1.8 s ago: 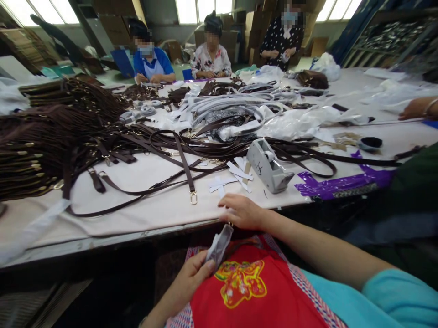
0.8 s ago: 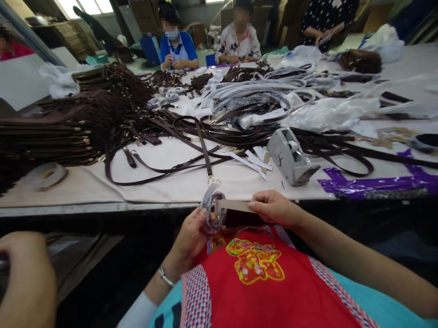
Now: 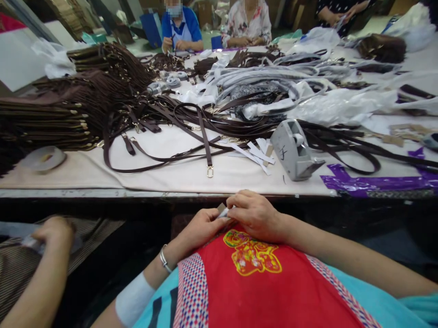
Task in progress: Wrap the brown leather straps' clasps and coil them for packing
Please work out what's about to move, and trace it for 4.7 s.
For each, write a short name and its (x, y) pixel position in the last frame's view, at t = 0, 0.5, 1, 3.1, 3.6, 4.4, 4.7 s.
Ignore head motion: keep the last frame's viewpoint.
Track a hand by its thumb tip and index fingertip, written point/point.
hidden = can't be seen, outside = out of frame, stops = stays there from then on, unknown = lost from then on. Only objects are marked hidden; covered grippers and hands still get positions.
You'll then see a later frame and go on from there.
coiled strap in translucent wrap: (224, 214) (227, 229) (225, 231) (245, 229) (242, 216) (237, 196) (233, 189)
white paper strip: (222, 210) (229, 226) hidden (239, 236) (238, 222) (236, 202) (237, 195)
piece of clear tape: hidden hidden hidden hidden hidden (276, 190) (239, 199)
left hand: (231, 221)/(230, 225) (236, 234)/(233, 240) (236, 236)/(233, 238) (243, 245)/(247, 237) unknown
right hand: (235, 219)/(230, 222) (233, 226)/(231, 223) (230, 228)/(233, 227) unknown

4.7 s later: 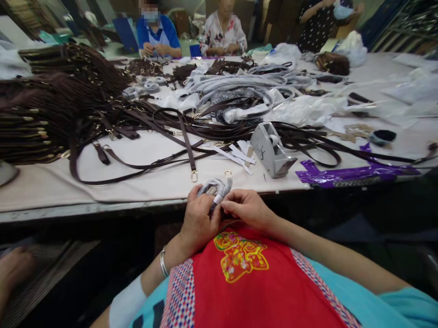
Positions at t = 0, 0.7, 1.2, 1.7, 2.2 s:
coiled strap in translucent wrap: (215, 191) (219, 189) (219, 192) (227, 193) (227, 196)
left hand: (219, 205)/(220, 207) (222, 206)/(220, 205) (222, 205)/(224, 204) (226, 204)/(230, 204) (226, 205)/(231, 209)

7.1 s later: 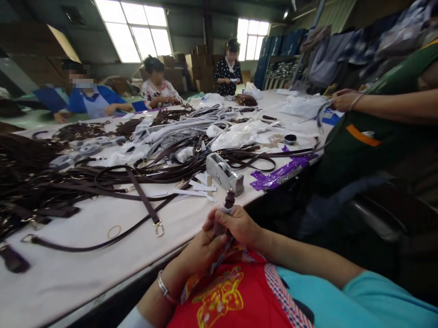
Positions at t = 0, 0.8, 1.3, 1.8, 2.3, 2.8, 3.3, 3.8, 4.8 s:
brown leather strap with gold clasps: (227, 208) (235, 237) (225, 236) (214, 236) (207, 244) (205, 243) (209, 248) (212, 250) (215, 238)
translucent white wrapping sleeve: (222, 224) (232, 239) (223, 239) (215, 239) (206, 245) (201, 248) (205, 253) (209, 253) (203, 250)
left hand: (230, 238)/(228, 248) (200, 266)/(194, 271) unknown
right hand: (217, 214)/(210, 219) (286, 186)/(287, 194) unknown

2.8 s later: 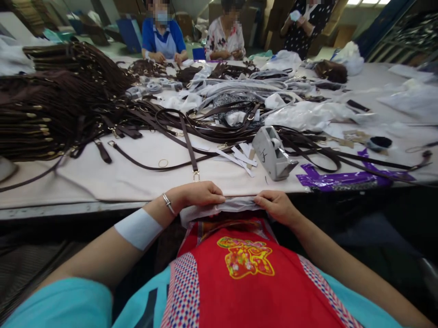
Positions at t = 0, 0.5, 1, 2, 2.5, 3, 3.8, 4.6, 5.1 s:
brown leather strap with gold clasps: (236, 203) (238, 209) (241, 212) (247, 204) (261, 195) (242, 186) (241, 213) (255, 192) (248, 191)
translucent white wrapping sleeve: (231, 205) (234, 211) (237, 213) (233, 208) (237, 196) (225, 173) (239, 211) (246, 185) (245, 185)
left hand: (227, 203)/(215, 209) (248, 203)/(241, 212) (253, 206)/(244, 208) (207, 218)/(200, 228) (215, 203)/(216, 212) (189, 145)/(188, 141) (228, 208)/(240, 197) (236, 179)/(238, 170) (250, 186)/(247, 189)
right hand: (255, 199)/(259, 207) (251, 200)/(254, 209) (247, 204)/(251, 212) (269, 189)/(265, 189) (270, 186)/(264, 190) (254, 200)/(253, 207) (253, 225)/(258, 235) (256, 194)/(256, 207) (249, 194)/(249, 207)

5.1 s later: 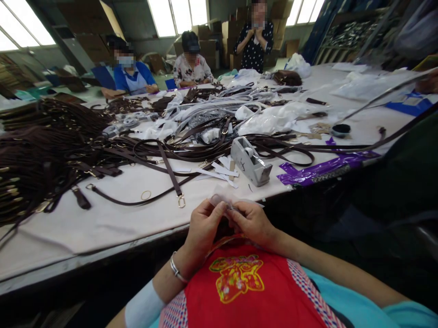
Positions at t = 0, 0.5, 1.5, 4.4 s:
brown leather strap with gold clasps: (226, 208) (228, 209) (226, 229) (251, 202)
translucent white wrapping sleeve: (222, 202) (224, 201) (223, 230) (251, 202)
left hand: (225, 204)/(225, 206) (225, 205)/(224, 214) (219, 224)/(225, 217) (253, 196)/(251, 210)
right hand: (227, 211)/(232, 223) (228, 219)/(229, 197) (241, 233)/(246, 238) (258, 211)/(251, 198)

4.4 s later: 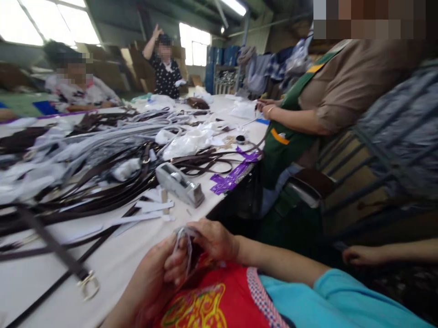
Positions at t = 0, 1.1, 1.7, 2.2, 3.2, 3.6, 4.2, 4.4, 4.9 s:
brown leather strap with gold clasps: (183, 244) (208, 251) (145, 244) (193, 259) (162, 240) (197, 267) (176, 290) (173, 290) (184, 257)
translucent white wrapping sleeve: (183, 244) (208, 251) (143, 244) (193, 259) (162, 240) (197, 267) (176, 287) (173, 288) (184, 256)
left hand: (180, 240)/(183, 255) (205, 275)/(200, 284) (110, 237)/(120, 245) (195, 276)/(187, 281) (173, 239)/(164, 246) (204, 279)/(192, 296) (160, 272)/(182, 288) (152, 276)/(177, 288) (193, 276)/(192, 268)
right hand: (195, 247)/(186, 235) (220, 246)/(219, 239) (198, 276)/(196, 283) (216, 252)/(215, 253) (205, 258)/(205, 279) (215, 255)/(212, 252) (189, 281)/(183, 280) (180, 283)/(179, 279) (190, 252)/(193, 253)

